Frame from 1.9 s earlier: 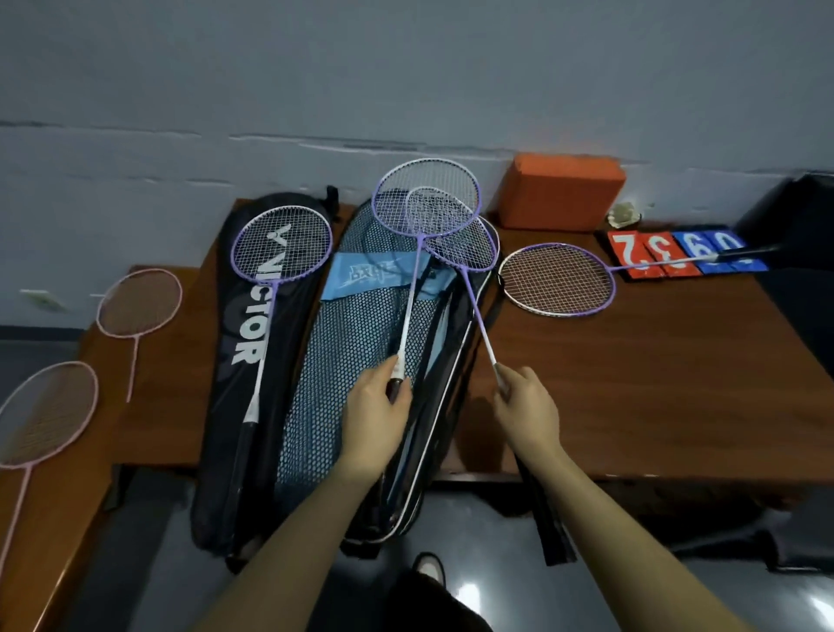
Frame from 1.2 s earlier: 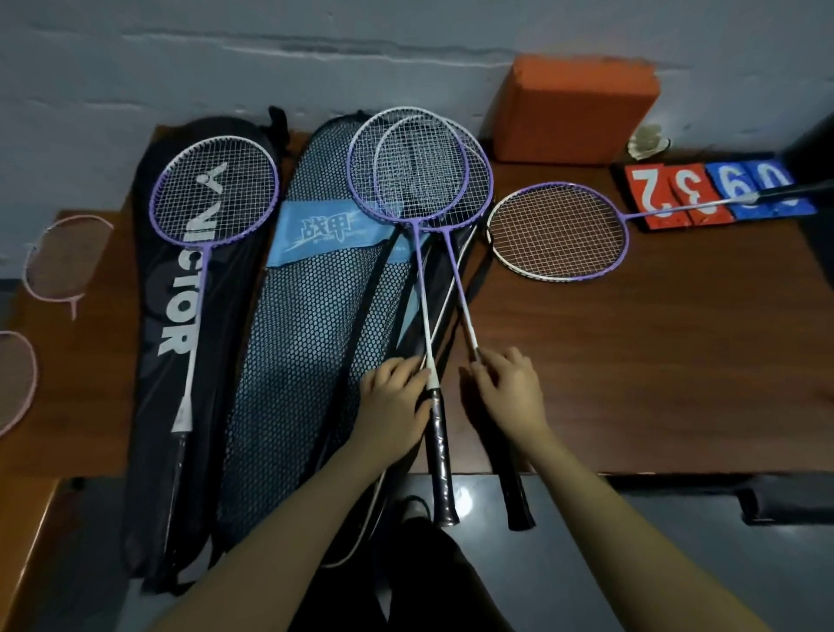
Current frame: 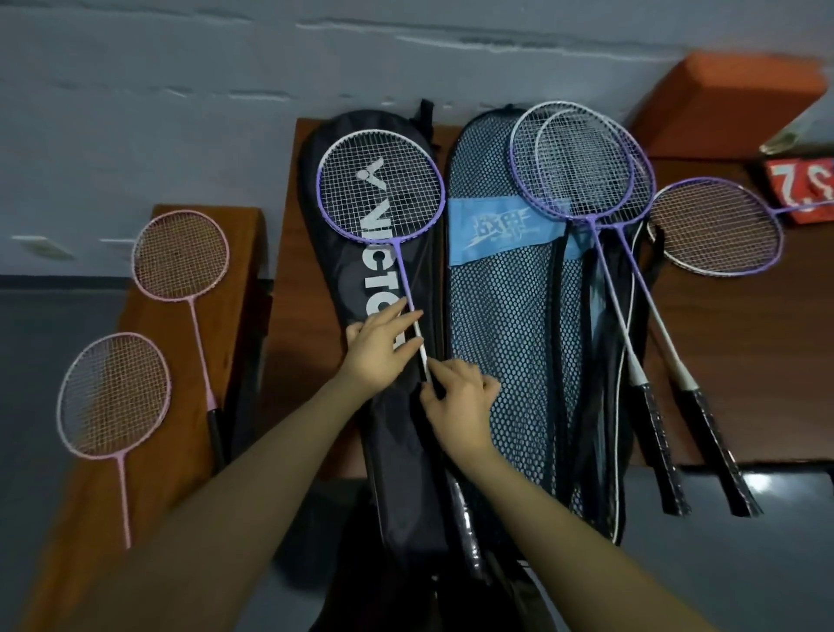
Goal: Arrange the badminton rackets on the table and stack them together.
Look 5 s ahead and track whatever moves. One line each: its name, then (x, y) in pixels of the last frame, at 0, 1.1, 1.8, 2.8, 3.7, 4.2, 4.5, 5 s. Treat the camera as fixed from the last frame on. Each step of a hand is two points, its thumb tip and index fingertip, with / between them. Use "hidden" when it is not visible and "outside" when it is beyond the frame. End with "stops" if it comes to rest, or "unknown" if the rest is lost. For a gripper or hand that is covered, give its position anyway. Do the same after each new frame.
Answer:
purple and white badminton racket: (401, 263) (664, 202) (616, 239) stops
purple and white badminton racket: (795, 208) (795, 208) (795, 208) (754, 239) (773, 267) (831, 270) (791, 266) (653, 237)
left hand: (420, 335)/(420, 307) (727, 281)/(703, 231) (654, 289)/(641, 261) (755, 328)/(740, 289) (758, 316)/(726, 291) (799, 270)/(763, 236) (782, 244)/(759, 215) (632, 210)/(616, 185)
right hand: (427, 382)/(426, 361) (771, 332)/(763, 312) (724, 311)/(723, 287) (782, 259)/(777, 230) (791, 265)/(777, 258) outside (811, 267)/(811, 253) (663, 241)/(661, 220)

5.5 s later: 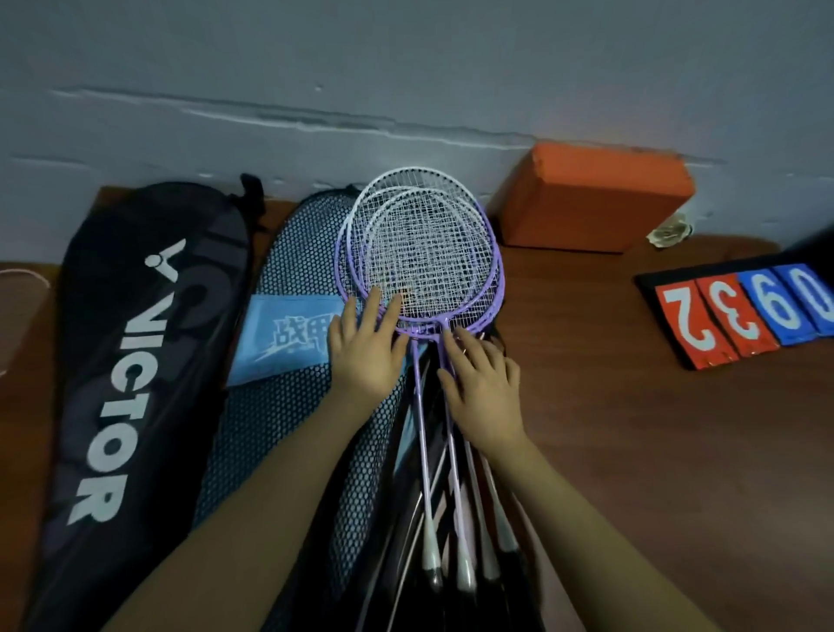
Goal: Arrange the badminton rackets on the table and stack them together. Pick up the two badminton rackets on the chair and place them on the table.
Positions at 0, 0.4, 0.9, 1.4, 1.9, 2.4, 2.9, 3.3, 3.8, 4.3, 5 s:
left hand: (404, 332)/(395, 293) (444, 393)/(436, 347) outside outside outside outside outside outside outside outside outside
right hand: (441, 370)/(449, 330) (517, 419)/(516, 386) outside outside outside outside outside outside outside outside outside

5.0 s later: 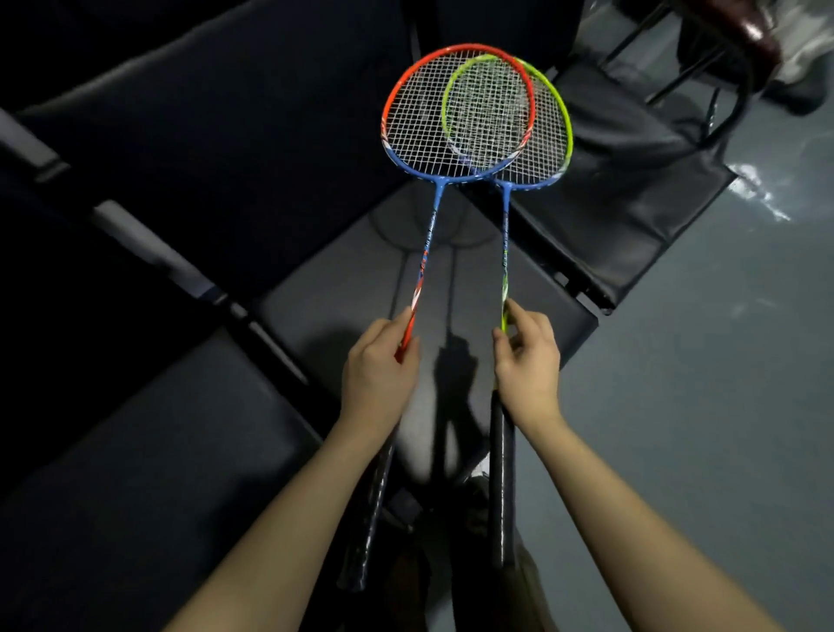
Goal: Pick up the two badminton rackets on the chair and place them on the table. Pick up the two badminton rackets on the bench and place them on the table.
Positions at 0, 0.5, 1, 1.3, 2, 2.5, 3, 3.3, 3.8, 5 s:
red and blue badminton racket: (437, 203) (79, 257) hidden hidden hidden hidden hidden hidden hidden hidden
green and blue badminton racket: (506, 206) (280, 244) hidden hidden hidden hidden hidden hidden hidden hidden
left hand: (414, 341)/(414, 306) outside unknown
right hand: (499, 332)/(506, 298) outside/(330, 545) unknown

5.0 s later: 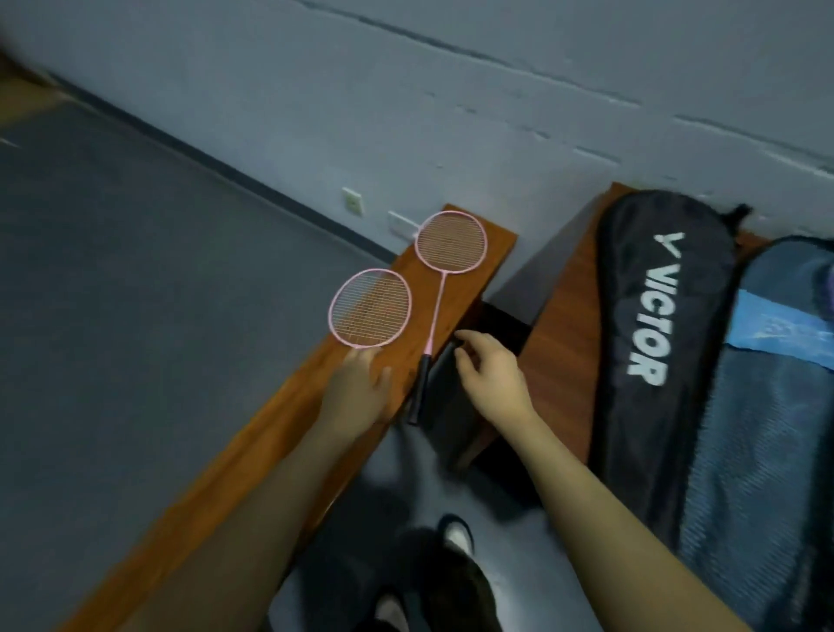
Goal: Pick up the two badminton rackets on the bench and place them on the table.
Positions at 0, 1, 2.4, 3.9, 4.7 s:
pink badminton racket: (354, 358) (364, 349) (351, 273) outside outside
pink badminton racket: (442, 285) (442, 285) (448, 232) outside outside
left hand: (384, 368)/(379, 348) (358, 352)/(359, 336) (343, 290)/(346, 269) outside outside
right hand: (459, 350)/(455, 332) (380, 340)/(383, 333) (422, 316)/(427, 300) outside outside

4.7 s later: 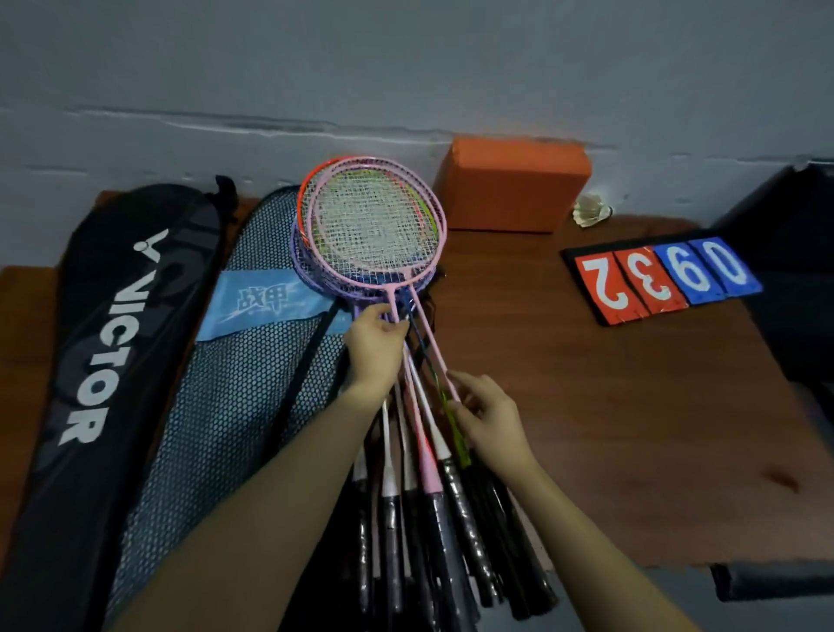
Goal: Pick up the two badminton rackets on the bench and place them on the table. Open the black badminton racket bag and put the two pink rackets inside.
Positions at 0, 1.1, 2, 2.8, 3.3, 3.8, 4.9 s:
black Victor racket bag: (89, 417) (89, 417) (86, 425) (31, 443) (0, 430) (55, 403) (292, 386)
left hand: (405, 319)/(391, 307) (310, 381)/(300, 343) (119, 472)/(110, 413) outside outside outside (249, 333)/(246, 299)
right hand: (451, 402)/(446, 371) (379, 408)/(385, 369) (123, 409)/(143, 371) (77, 425)/(120, 379) (5, 414)/(31, 347) (103, 400)/(96, 345) (368, 354)/(369, 330)

